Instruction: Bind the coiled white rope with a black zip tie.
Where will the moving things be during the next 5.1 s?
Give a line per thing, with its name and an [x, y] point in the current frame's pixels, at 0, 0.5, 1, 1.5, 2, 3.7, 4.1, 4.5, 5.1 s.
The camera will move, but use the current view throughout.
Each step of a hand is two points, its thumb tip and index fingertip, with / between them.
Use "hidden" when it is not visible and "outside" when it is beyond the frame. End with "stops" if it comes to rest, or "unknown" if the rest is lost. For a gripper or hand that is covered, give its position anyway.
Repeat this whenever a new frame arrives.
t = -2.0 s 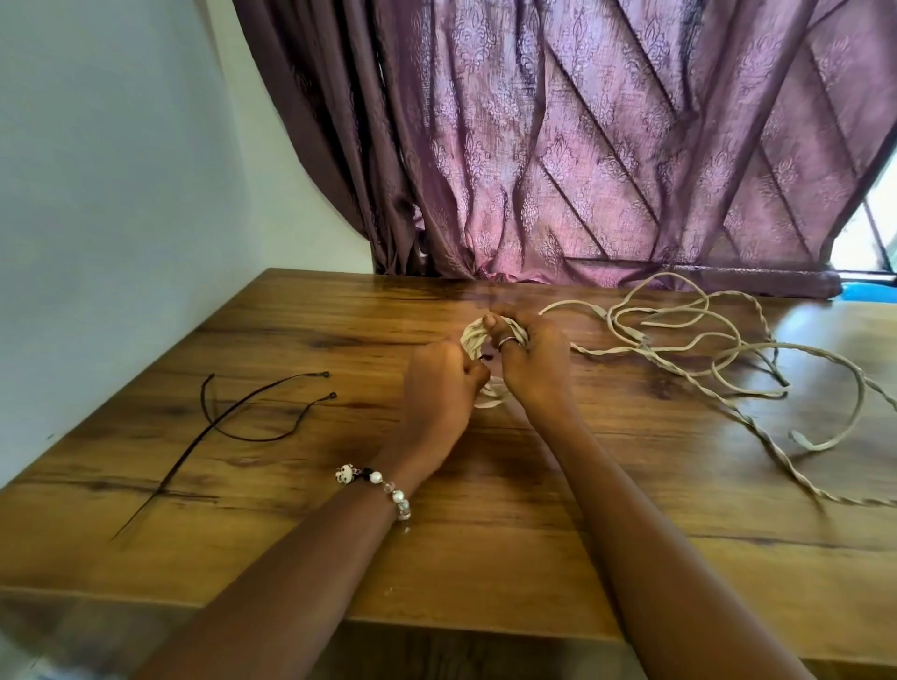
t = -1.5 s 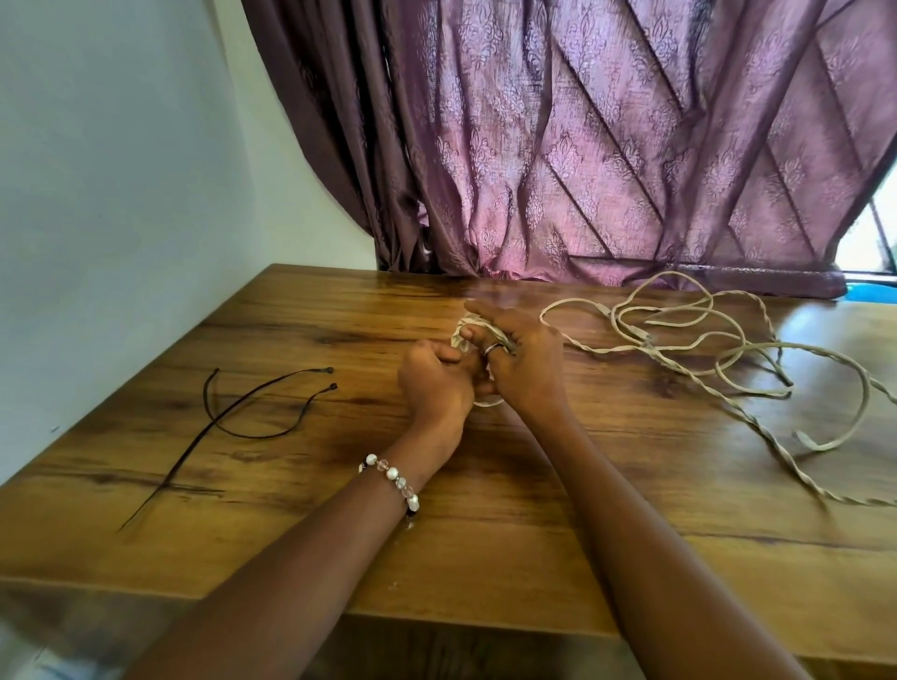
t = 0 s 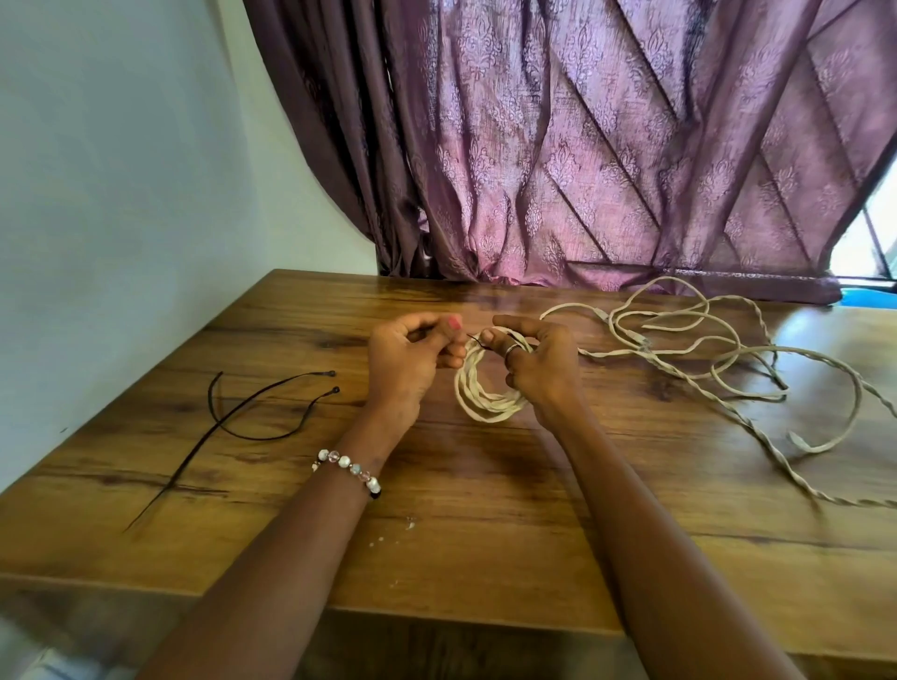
coiled white rope: [489, 379] [472, 393] [473, 392] [478, 401] [474, 405] [465, 408] [461, 408] [458, 410] [453, 413]
black zip tie: [475, 341] [454, 338] [462, 348] [469, 339] [467, 333] [478, 331] [475, 332] [474, 336] [481, 340]
left hand: [456, 321]/[458, 318] [457, 322]/[470, 326] [462, 329]/[458, 329] [471, 331]/[472, 338] [467, 336]/[471, 346] [477, 339]/[482, 342] [476, 343]/[477, 343] [474, 346]/[473, 352] [476, 350]/[477, 352]
right hand: [480, 331]/[490, 321] [459, 348]/[456, 328] [484, 325]/[472, 312] [492, 331]/[501, 315] [475, 342]/[470, 326] [474, 344]/[474, 326] [480, 348]/[474, 329] [485, 347]/[479, 328] [485, 350]/[474, 338]

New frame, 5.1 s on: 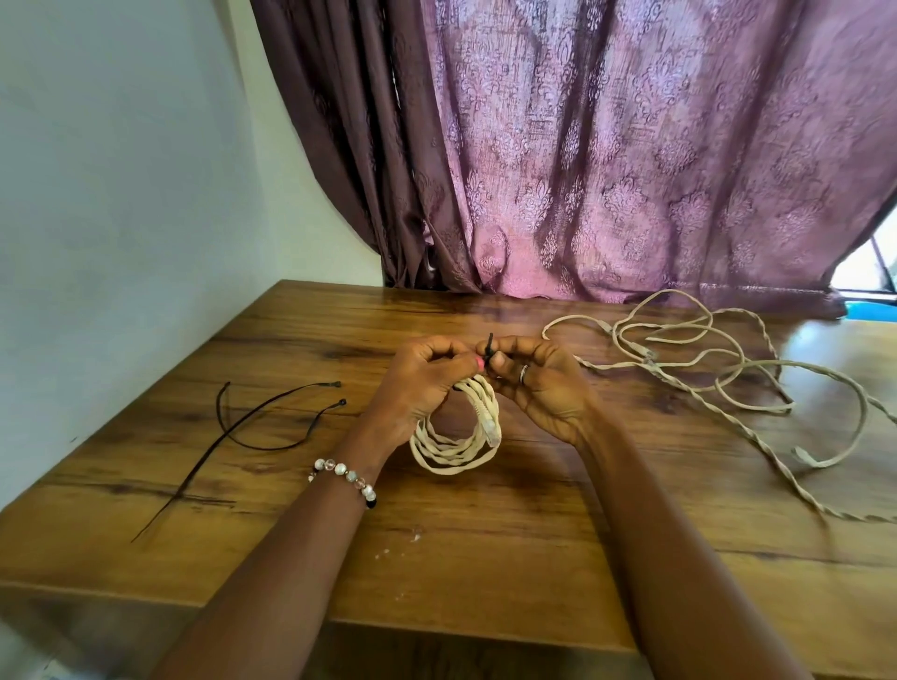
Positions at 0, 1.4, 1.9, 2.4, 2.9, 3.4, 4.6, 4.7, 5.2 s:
coiled white rope: [458, 425] [455, 426] [456, 426] [455, 420] [472, 417] [489, 419] [492, 417] [494, 418] [492, 405]
left hand: [481, 362]/[482, 365] [482, 357]/[480, 365] [484, 360]/[474, 367] [482, 357]/[468, 362] [491, 342]/[495, 350] [501, 360]/[494, 369] [495, 360]/[495, 370] [496, 360]/[502, 368] [492, 352]/[499, 355]
right hand: [490, 362]/[479, 350] [484, 372]/[482, 358] [482, 375]/[482, 357] [483, 355]/[480, 350] [505, 349]/[493, 345] [517, 341]/[515, 332] [506, 345]/[501, 342] [508, 345]/[503, 342] [506, 336]/[501, 326]

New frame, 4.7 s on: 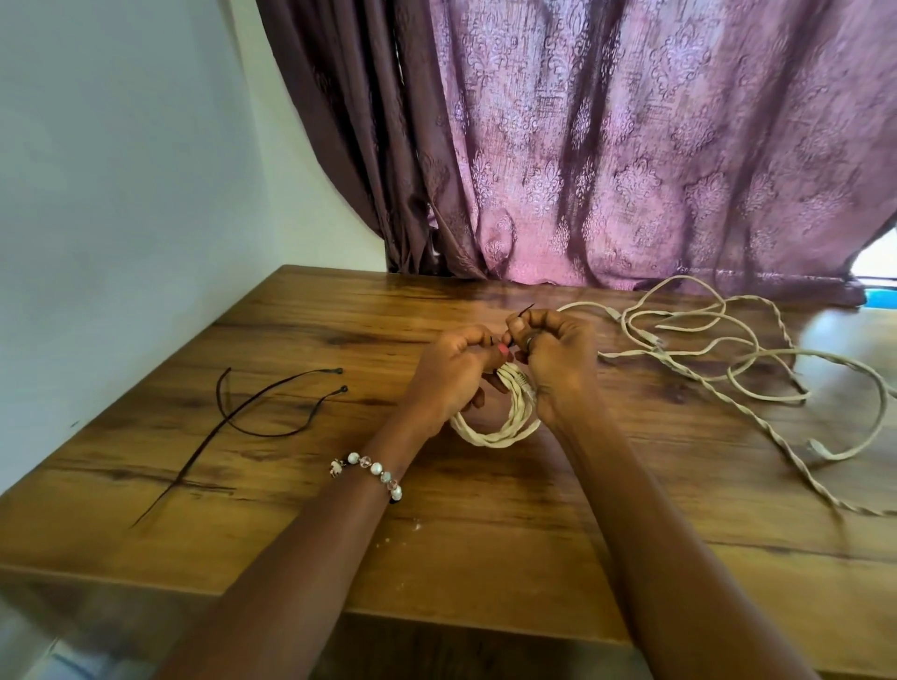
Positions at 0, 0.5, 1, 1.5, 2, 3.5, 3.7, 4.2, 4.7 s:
coiled white rope: [499, 407] [497, 394] [467, 391] [471, 376] [488, 390] [500, 370] [500, 371] [498, 370] [491, 369]
black zip tie: [507, 336] [504, 333] [468, 353] [467, 349] [475, 342] [510, 325] [502, 325] [494, 343] [494, 342]
left hand: [501, 347]/[507, 356] [497, 339]/[505, 342] [467, 351]/[480, 344] [470, 326]/[467, 324] [492, 341]/[490, 339] [506, 335]/[508, 317] [502, 338]/[496, 319] [503, 357]/[489, 338] [505, 363]/[474, 320]
right hand: [514, 332]/[509, 329] [512, 322]/[507, 312] [487, 356]/[459, 341] [481, 347]/[482, 324] [510, 353]/[492, 356] [519, 311]/[523, 302] [515, 312]/[515, 307] [514, 337]/[509, 328] [526, 336]/[506, 330]

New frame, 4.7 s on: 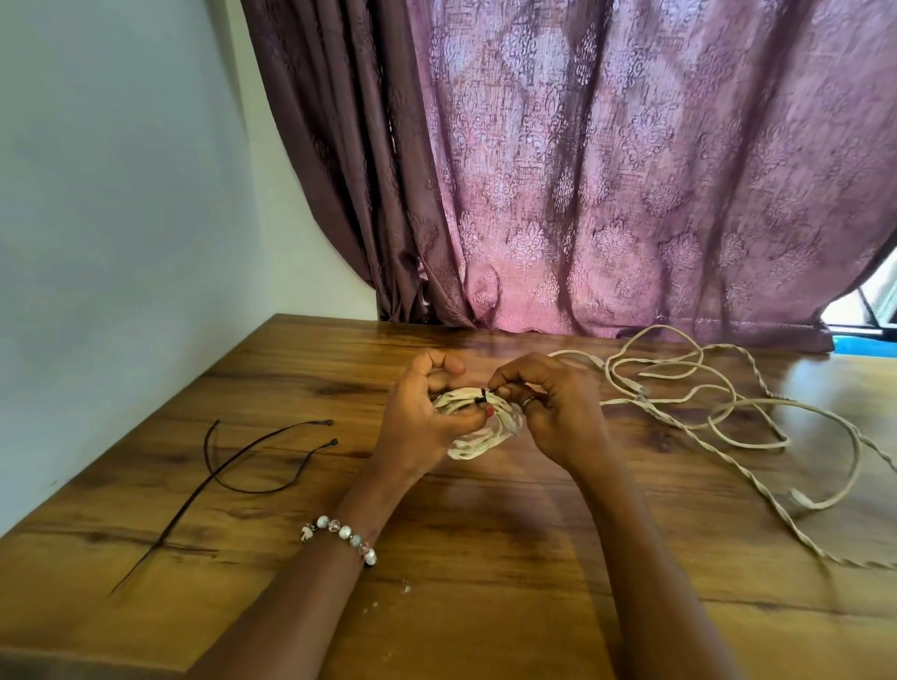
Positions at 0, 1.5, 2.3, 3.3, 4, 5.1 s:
coiled white rope: [479, 422] [476, 434] [478, 435] [478, 442] [464, 436] [467, 427]
black zip tie: [482, 395] [480, 415] [485, 415] [483, 426] [470, 411] [459, 389]
left hand: [492, 416]/[463, 374] [487, 429]/[471, 386] [489, 430]/[476, 385] [489, 443]/[481, 396] [480, 417]/[464, 381] [467, 392]/[450, 366]
right hand: [512, 389]/[493, 383] [504, 404]/[494, 368] [503, 396]/[495, 380] [496, 421]/[492, 403] [487, 422]/[481, 379] [468, 421]/[474, 343]

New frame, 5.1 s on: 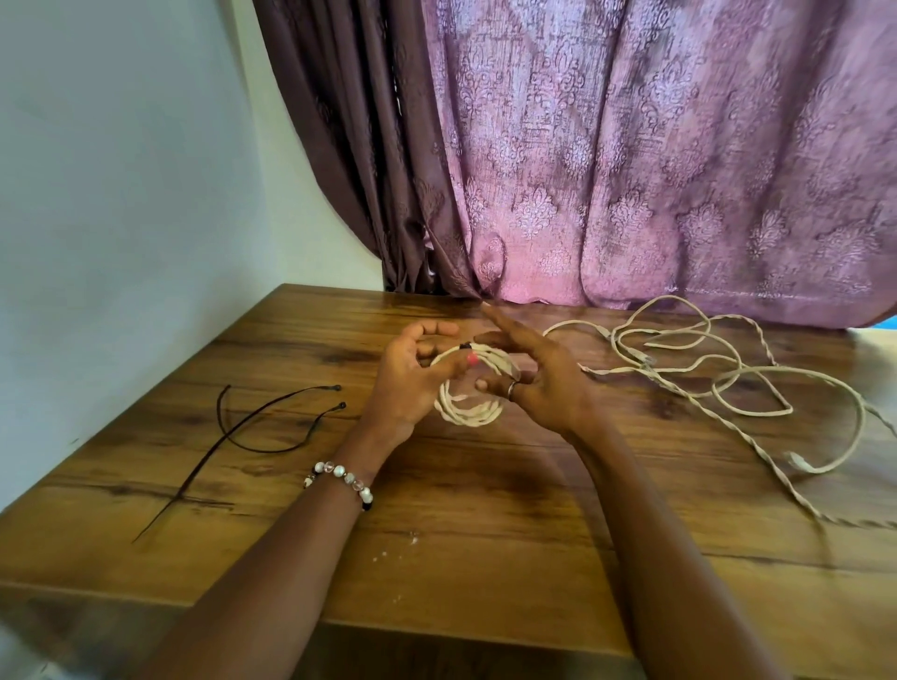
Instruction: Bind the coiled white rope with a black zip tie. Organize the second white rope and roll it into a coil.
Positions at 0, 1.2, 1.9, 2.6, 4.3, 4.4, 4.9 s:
coiled white rope: [474, 384] outside outside outside stops
black zip tie: [467, 346] outside outside outside hidden hidden hidden
long twisted white rope: [701, 407] [701, 407] [874, 442] [595, 252] [654, 287] [648, 383] [755, 378]
left hand: [473, 357]/[456, 332] [877, 489]/[868, 469] [804, 442]/[802, 441] [510, 300]/[520, 310] [466, 342]/[462, 332] [477, 340]/[476, 341] [487, 342]/[475, 362]
right hand: [474, 385]/[481, 309] outside outside [647, 294]/[650, 273] [555, 333]/[558, 271] [513, 355]/[510, 316] [613, 328]/[604, 325]

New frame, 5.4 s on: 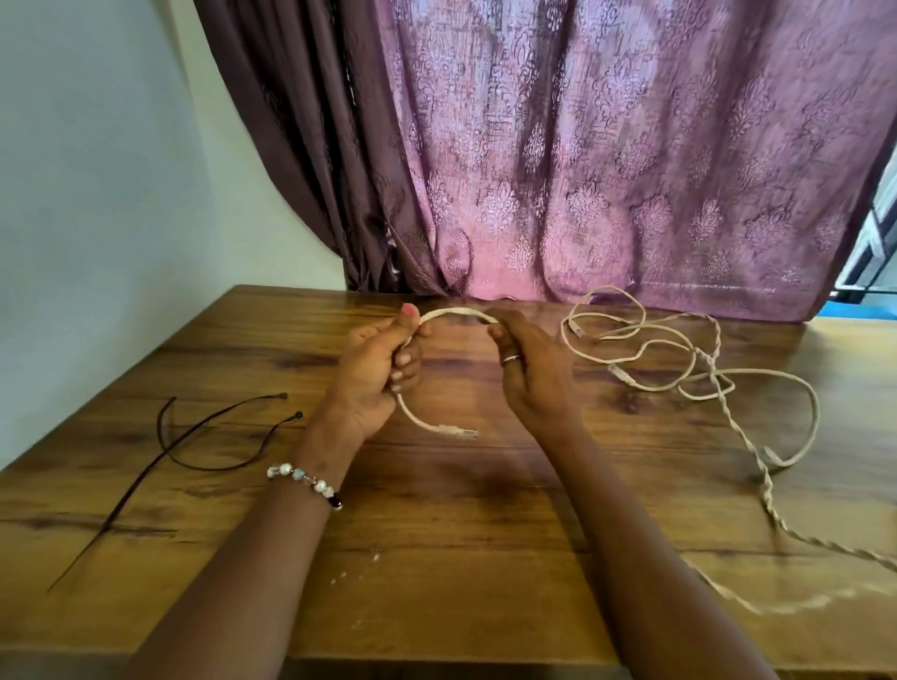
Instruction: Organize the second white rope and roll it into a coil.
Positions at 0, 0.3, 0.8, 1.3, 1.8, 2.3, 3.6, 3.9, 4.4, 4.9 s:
long twisted white rope: [722, 397] [720, 399] [714, 420] [676, 378] [631, 405] [586, 393] [471, 332] [458, 338] [447, 295] [463, 384]
left hand: [414, 307]/[428, 333] [410, 306]/[450, 310] [426, 332]/[432, 317] [444, 347]/[451, 352] [421, 313]/[453, 340] [365, 297]/[373, 324] [396, 308]/[400, 350] [377, 302]/[379, 344] [319, 304]/[341, 333] [420, 320]/[434, 342]
right hand: [498, 328]/[487, 311] [501, 365]/[500, 346] [442, 412]/[418, 385] [472, 369]/[476, 368] [495, 356]/[494, 331] [461, 402]/[457, 387] [453, 393]/[469, 315] [461, 377]/[466, 375] [501, 336]/[503, 319] [429, 421]/[420, 410]

